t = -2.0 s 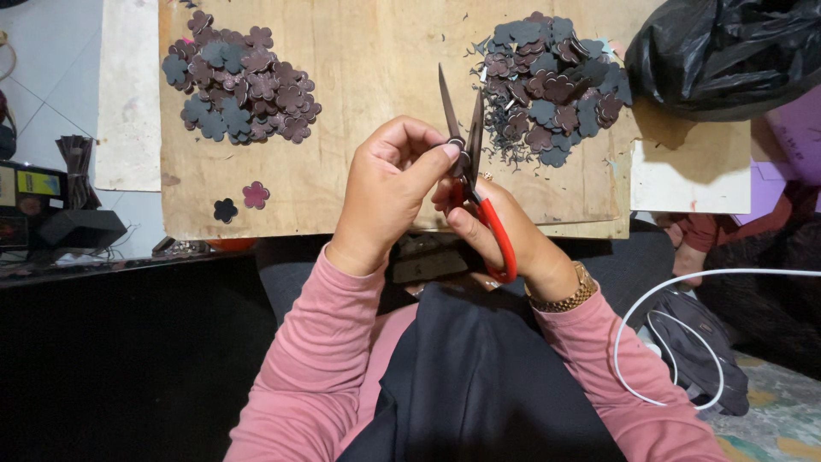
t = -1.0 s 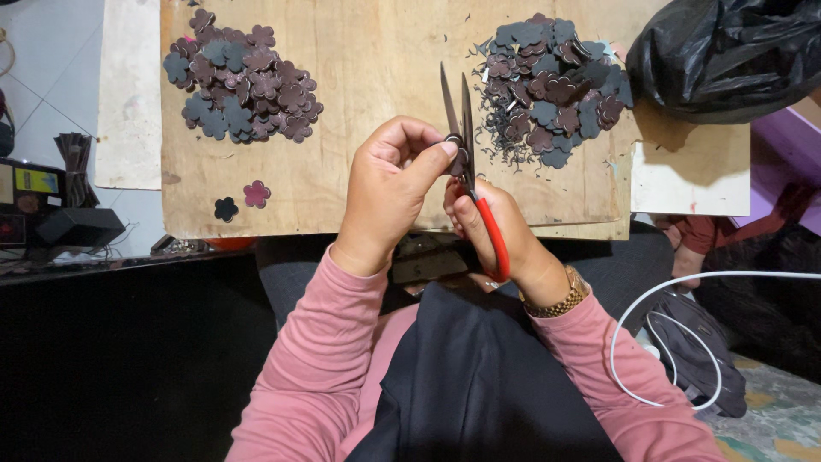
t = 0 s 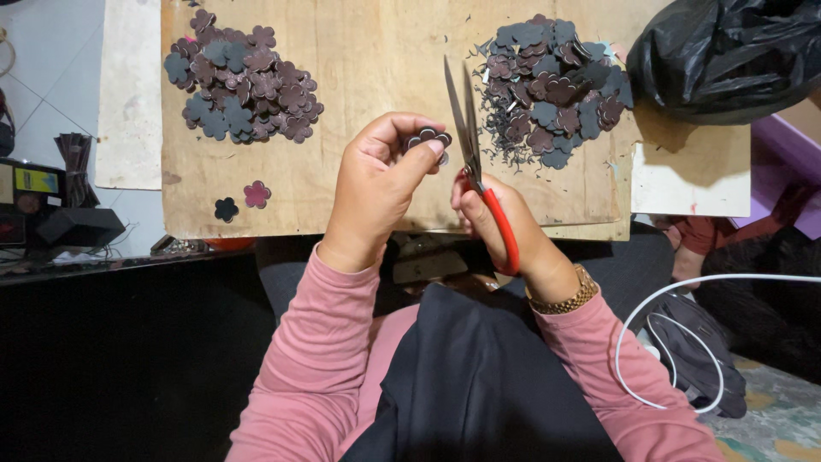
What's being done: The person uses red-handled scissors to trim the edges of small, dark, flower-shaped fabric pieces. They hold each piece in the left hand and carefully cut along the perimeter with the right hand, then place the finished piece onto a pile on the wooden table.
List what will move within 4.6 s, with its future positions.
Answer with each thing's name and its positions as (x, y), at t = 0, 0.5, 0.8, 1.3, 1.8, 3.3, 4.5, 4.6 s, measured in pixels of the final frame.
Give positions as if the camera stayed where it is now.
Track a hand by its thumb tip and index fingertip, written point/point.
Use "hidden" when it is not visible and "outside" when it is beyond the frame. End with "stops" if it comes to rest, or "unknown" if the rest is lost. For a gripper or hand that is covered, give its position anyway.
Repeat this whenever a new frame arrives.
red-handled scissors: (475, 177) (529, 118) (556, 88) (583, 56) outside (607, 111) (617, 135) (613, 138)
dark brown flower-shaped fabric piece: (430, 144) (493, 47) outside outside outside (602, 39) (600, 70) (597, 78)
left hand: (438, 141)/(444, 127) (502, 43)/(492, 32) outside outside outside (605, 56)/(601, 53) (595, 73)/(592, 82) (590, 86)/(587, 92)
right hand: (466, 197)/(456, 206) (523, 138)/(498, 150) (544, 112)/(520, 120) (564, 74)/(541, 90) outside/(621, 27) (607, 125)/(578, 145) (637, 151)/(588, 161) (630, 157)/(583, 166)

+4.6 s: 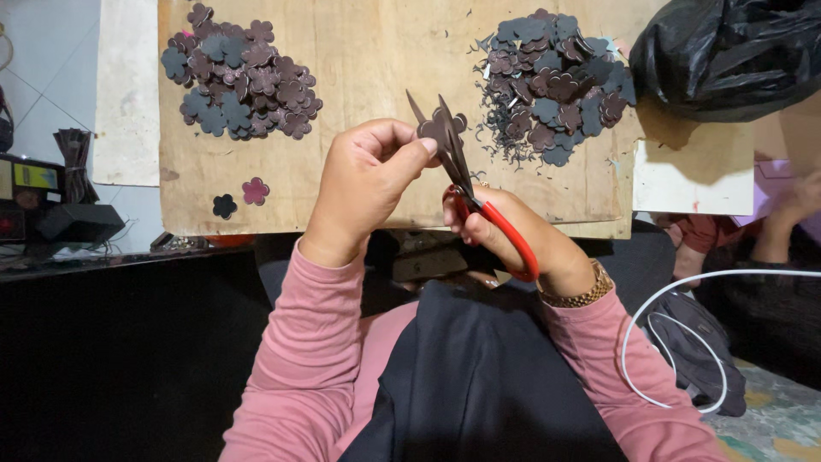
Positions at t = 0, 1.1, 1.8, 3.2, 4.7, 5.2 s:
red-handled scissors: (467, 193) (472, 209) (470, 205) (535, 151) (542, 149) (510, 156)
dark brown flower-shaped fabric piece: (441, 128) (450, 159) (449, 156) (473, 160) (470, 158) (442, 134)
left hand: (431, 137)/(435, 143) (437, 173)/(432, 182) (434, 169)/(429, 178) (464, 178)/(467, 170) (460, 157)/(469, 156) (433, 143)/(439, 122)
right hand: (471, 220)/(449, 218) (468, 248)/(467, 238) (475, 234)/(468, 239) (482, 170)/(474, 157) (489, 175)/(477, 175) (473, 192)/(476, 195)

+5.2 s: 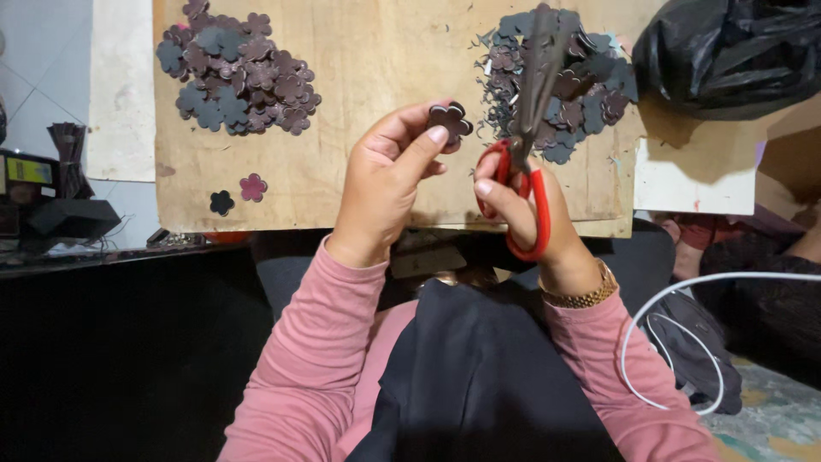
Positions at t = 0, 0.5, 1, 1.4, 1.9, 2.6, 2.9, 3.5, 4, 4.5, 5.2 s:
red-handled scissors: (520, 146) (476, 190) (477, 190) (477, 190) (477, 182) (542, 136) (516, 146) (488, 187) (495, 196) (486, 199) (491, 193)
dark brown flower-shaped fabric piece: (449, 123) (449, 128) (467, 142) (471, 142) (453, 113) (472, 148) (457, 128) (464, 139) (484, 159) (477, 162) (480, 154)
left hand: (440, 133)/(447, 110) (430, 134)/(433, 125) (446, 148)/(442, 139) (451, 149)/(445, 142) (435, 127)/(430, 118) (462, 145)/(460, 140) (450, 126)/(449, 111) (454, 134)/(445, 119) (472, 158)/(461, 151) (468, 159)/(453, 160) (468, 152)/(451, 152)
right hand: (481, 184)/(483, 187) (454, 233)/(443, 195) (457, 234)/(445, 191) (463, 232)/(450, 201) (459, 221)/(459, 193) (491, 170)/(486, 160) (472, 189)/(469, 162) (454, 245)/(440, 199) (460, 252)/(454, 203) (456, 243)/(448, 198) (486, 227)/(468, 227)

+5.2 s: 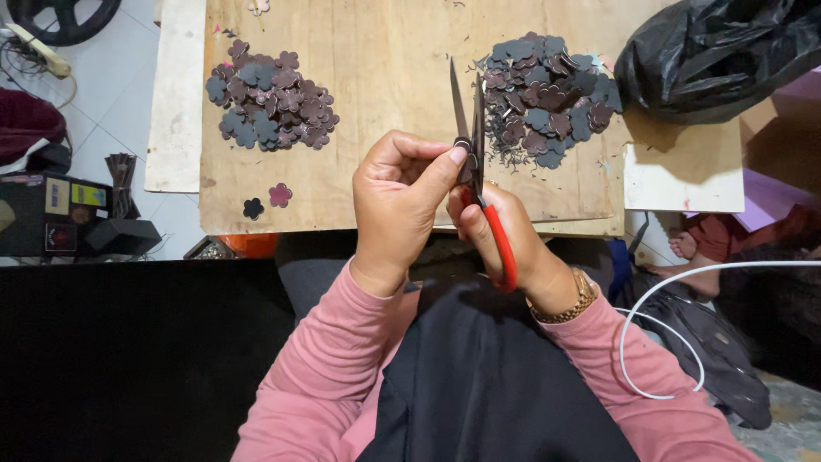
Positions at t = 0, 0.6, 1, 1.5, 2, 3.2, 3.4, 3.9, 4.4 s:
red-handled scissors: (476, 190) (473, 189) (474, 184) (467, 188) (466, 188) (457, 189) stops
dark brown flower-shaped fabric piece: (464, 157) (453, 158) (435, 149) (442, 152) (439, 153) (418, 142) (415, 140) stops
left hand: (455, 155)/(441, 155) (447, 153)/(435, 146) (442, 151)/(433, 134) (440, 149)/(429, 146) (440, 153)/(429, 149) (418, 145)/(400, 108) (417, 141)/(393, 105) (414, 141)/(388, 117) (413, 138)/(398, 130)
right hand: (469, 215)/(460, 222) (465, 212)/(461, 221) (468, 213)/(451, 208) (457, 220)/(445, 201) (463, 212)/(450, 216) (453, 211)/(450, 224) (450, 215)/(452, 225) stops

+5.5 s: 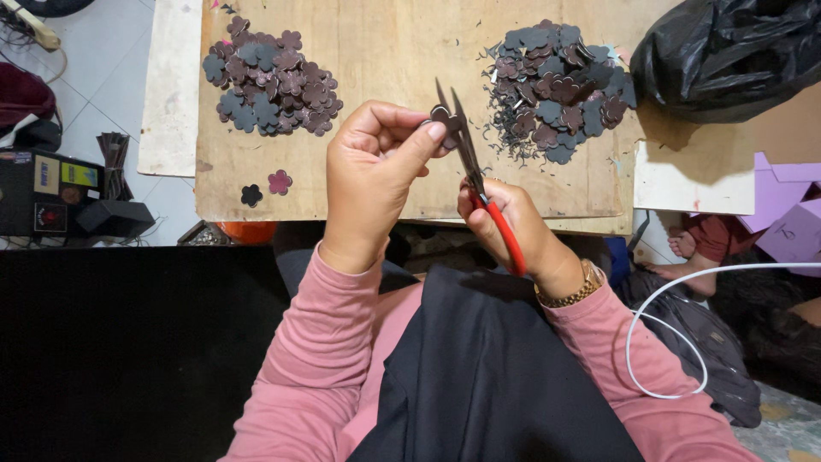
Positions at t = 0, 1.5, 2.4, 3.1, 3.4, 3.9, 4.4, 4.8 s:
dark brown flower-shaped fabric piece: (443, 126) (444, 143) (443, 145) (453, 151) (464, 160) (461, 162) (465, 161) (459, 155)
left hand: (435, 128)/(423, 123) (444, 151)/(425, 111) (441, 152)/(419, 109) (448, 147)/(439, 139) (457, 156)/(453, 146) (452, 152)/(445, 147) (455, 152)/(450, 152) (450, 148)/(443, 145)
right hand: (474, 219)/(468, 216) (464, 232)/(442, 196) (468, 225)/(459, 213) (477, 216)/(451, 197) (473, 223)/(450, 201) (476, 224)/(447, 200) (473, 217)/(455, 205) (469, 208)/(462, 213)

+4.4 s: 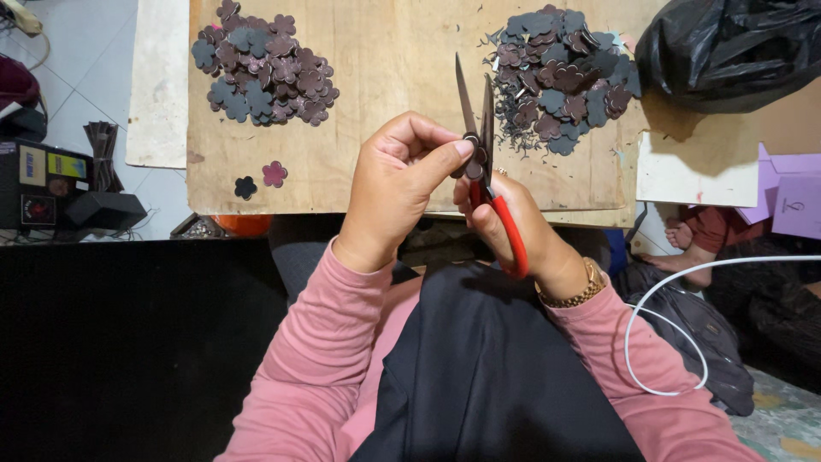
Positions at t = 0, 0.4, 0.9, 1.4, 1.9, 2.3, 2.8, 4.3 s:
red-handled scissors: (485, 182) (482, 177) (475, 180) (476, 177) (475, 175) (468, 181) stops
dark brown flower-shaped fabric piece: (472, 155) (467, 150) (459, 150) (460, 148) (450, 146) (439, 141) (436, 140) (429, 137)
left hand: (463, 146)/(457, 146) (457, 142)/(450, 139) (450, 143)/(443, 136) (451, 140)/(444, 137) (445, 140)/(440, 129) (438, 140)/(423, 108) (439, 140)/(422, 106) (438, 140)/(415, 99)
right hand: (481, 214)/(460, 199) (476, 204)/(466, 208) (480, 214)/(456, 205) (473, 205)/(460, 209) (464, 203)/(464, 208) (470, 217)/(451, 205) (467, 206)/(458, 203) (463, 207)/(459, 211)

